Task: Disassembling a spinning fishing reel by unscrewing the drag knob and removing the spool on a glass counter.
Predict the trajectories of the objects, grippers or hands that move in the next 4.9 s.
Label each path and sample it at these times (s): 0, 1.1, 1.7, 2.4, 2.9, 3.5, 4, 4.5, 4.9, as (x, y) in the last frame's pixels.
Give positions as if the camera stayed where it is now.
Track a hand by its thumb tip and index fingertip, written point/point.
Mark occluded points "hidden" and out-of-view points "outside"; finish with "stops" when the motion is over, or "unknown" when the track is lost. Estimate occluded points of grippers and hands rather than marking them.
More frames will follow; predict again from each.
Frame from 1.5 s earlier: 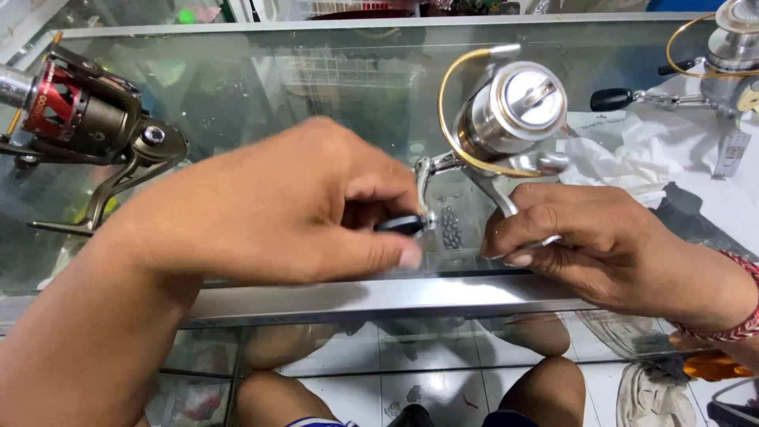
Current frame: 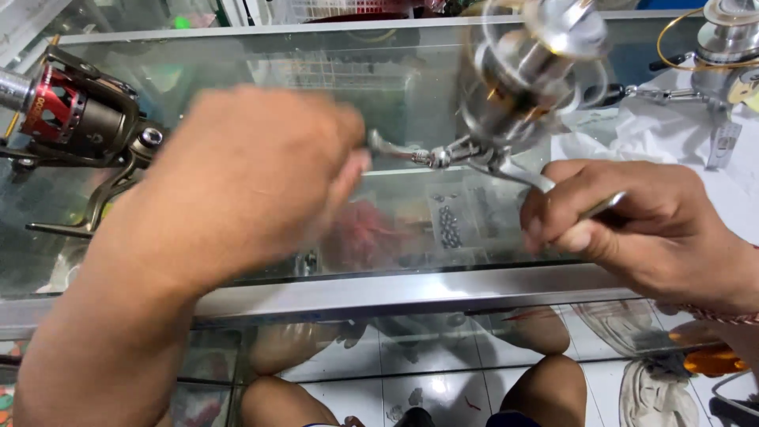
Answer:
small silver spinning reel: (519, 95) (526, 93) (469, 157) (444, 154) (452, 171) (462, 175) (467, 197) stops
left hand: (362, 156)/(326, 165) (429, 220)/(368, 204) (503, 218)/(482, 109) (475, 192)/(466, 147) (490, 206)/(475, 162) (477, 217)/(469, 174) (462, 226)/(455, 219) (454, 226)/(450, 197) (457, 222)/(455, 197)
right hand: (559, 237)/(542, 240) (523, 226)/(506, 222) (489, 267)/(463, 260) (479, 192)/(475, 181) (482, 201)/(501, 220) (504, 133)/(479, 109) (456, 124)/(435, 148) (475, 175)/(435, 158) (501, 178)/(438, 169)

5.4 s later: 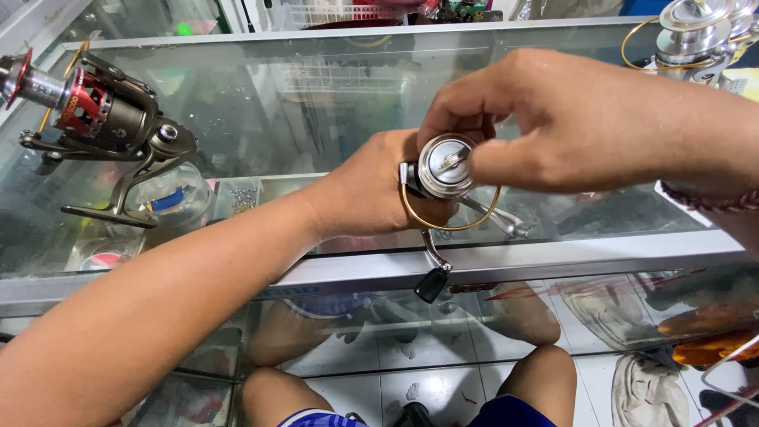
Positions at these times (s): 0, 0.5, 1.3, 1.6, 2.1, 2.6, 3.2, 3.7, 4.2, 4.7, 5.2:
small silver spinning reel: (448, 178) (449, 178) (444, 187) (444, 186) (440, 186) (433, 185) (435, 186) (449, 181) (451, 179) (441, 181) (448, 183)
left hand: (446, 204)/(439, 185) (444, 207)/(443, 183) (439, 202)/(442, 182) (438, 201)/(453, 182) (440, 205)/(442, 182) (438, 201)/(436, 184) (439, 205)/(435, 186) (442, 206)/(467, 171) (447, 202)/(443, 178) stops
right hand: (484, 155)/(435, 168) (488, 161)/(433, 171) (470, 178)/(412, 168) (448, 169)/(469, 163) (447, 161)/(490, 155) (440, 163)/(505, 155) (419, 144)/(497, 146) (479, 157)/(465, 165) (504, 149)/(440, 174) (446, 165)/(511, 157) (494, 163)/(458, 177)

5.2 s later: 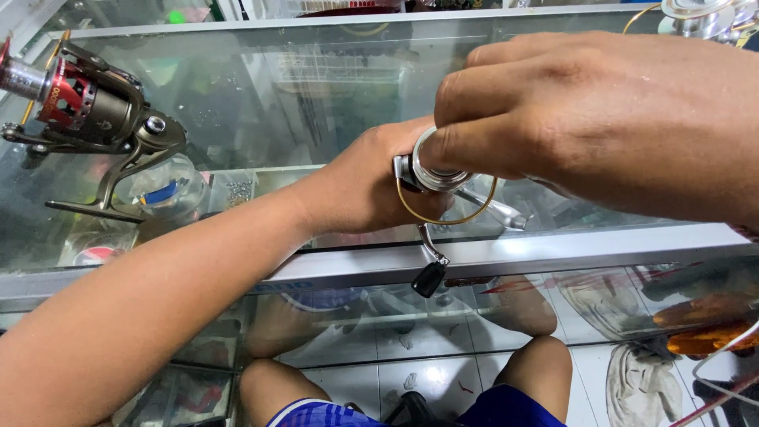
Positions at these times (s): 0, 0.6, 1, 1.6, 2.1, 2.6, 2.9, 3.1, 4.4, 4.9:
small silver spinning reel: (436, 178) (439, 179) (415, 135) (494, 44) (535, 40) (541, 40) stops
red and bronze spinning reel: (100, 111) (100, 111) (100, 111) (100, 111) (100, 111) (100, 111) (100, 111) (131, 112) (408, 113) (403, 120)
crumpled white tissue: hidden hidden (572, 159) (572, 159) (572, 159) (572, 159) (541, 150) (509, 155) (467, 193) (467, 193)
left hand: (433, 195)/(434, 169) (433, 198)/(443, 173) (439, 172)/(443, 129) (383, 101)/(384, 77) (405, 163)/(401, 156) (358, 115)/(344, 72) (111, 40)/(113, 79) unknown
right hand: (485, 156)/(448, 171) (475, 153)/(443, 174) (504, 125)/(496, 108) (507, 83)/(499, 91) (524, 80)/(523, 92) (545, 81)/(556, 51) (545, 182)/(535, 158) (535, 177)/(514, 162) (439, 163)/(456, 162) (439, 156)/(454, 159)

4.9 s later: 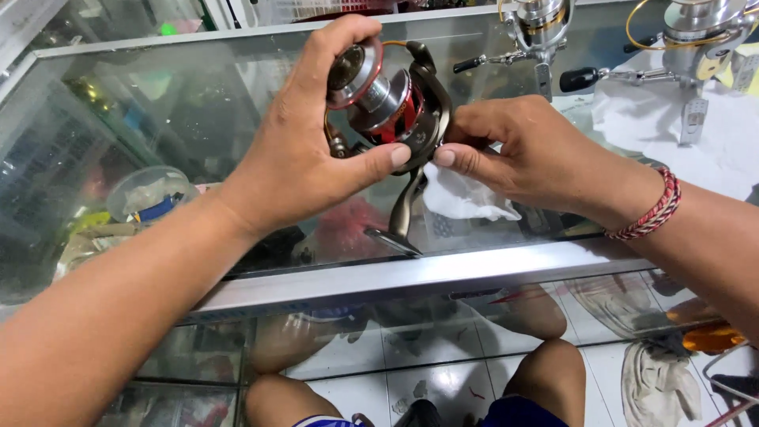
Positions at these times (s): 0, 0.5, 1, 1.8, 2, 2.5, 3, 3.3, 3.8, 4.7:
crumpled white tissue: (466, 195) (488, 201) (482, 205) stops
left hand: (405, 150)/(374, 28) (410, 150)/(365, 44) (414, 150)/(366, 45) (417, 151)/(367, 46) (415, 152)/(368, 44) (413, 148)/(369, 40) (412, 147)/(369, 43) (410, 146)/(368, 45) (412, 151)/(365, 51) (412, 153)/(365, 55)
right hand: (437, 156)/(453, 158) (484, 199)/(475, 190) (444, 153)/(466, 161) (444, 152)/(443, 145) (442, 152)/(435, 144) (444, 154)/(437, 145) (443, 154)/(451, 149) (443, 154)/(458, 149) (446, 157)/(438, 126) (449, 154)/(434, 139)

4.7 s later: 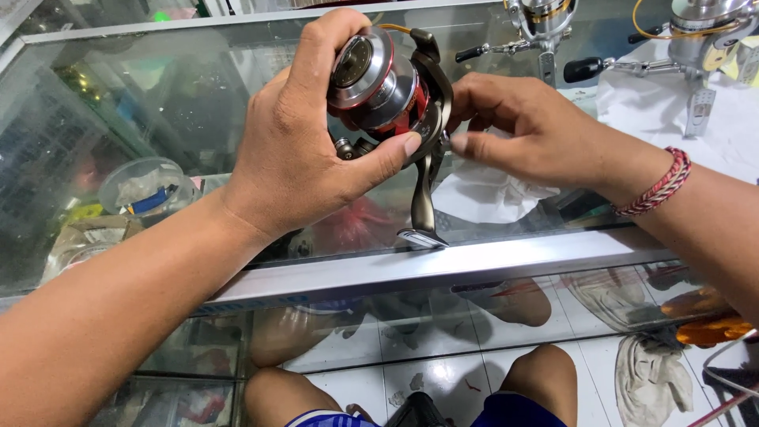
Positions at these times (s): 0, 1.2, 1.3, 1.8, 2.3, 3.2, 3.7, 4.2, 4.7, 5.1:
small silver spinning reel: (544, 20) (544, 20) (544, 20) (555, 35) (588, 28) stops
crumpled white tissue: (491, 195) (491, 195) (491, 195) (491, 195) (491, 195) (491, 195) (508, 206) (491, 193) stops
right hand: (450, 145)/(435, 129) (546, 65)/(547, 49) (542, 70)/(540, 49) (549, 53)/(574, 52) (444, 148)/(453, 135) (448, 133)/(460, 131) (512, 213)/(486, 202) (441, 138)/(459, 138) (448, 131)/(458, 130) (447, 140)/(454, 128)

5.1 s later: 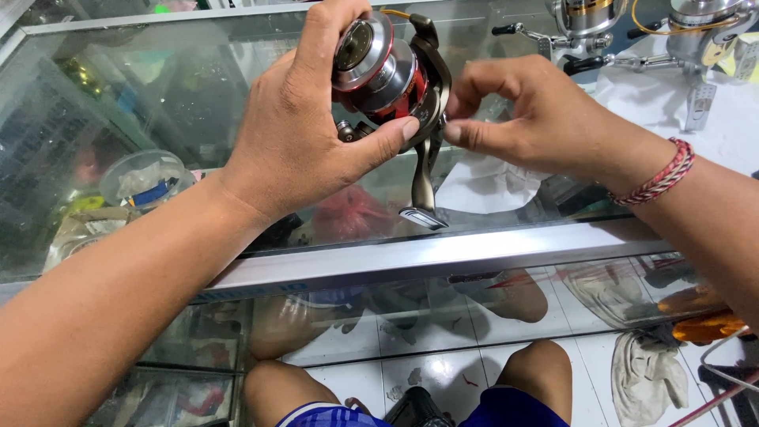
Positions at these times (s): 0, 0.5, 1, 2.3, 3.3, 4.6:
chrome handle screw cap: (445, 119) (446, 119) (445, 119) (446, 117) (447, 113) (469, 107)
right hand: (445, 132)/(453, 120) (446, 134)/(455, 116) (443, 134)/(451, 120) (446, 132)/(453, 121) (446, 125)/(449, 117) (471, 117)/(477, 109)

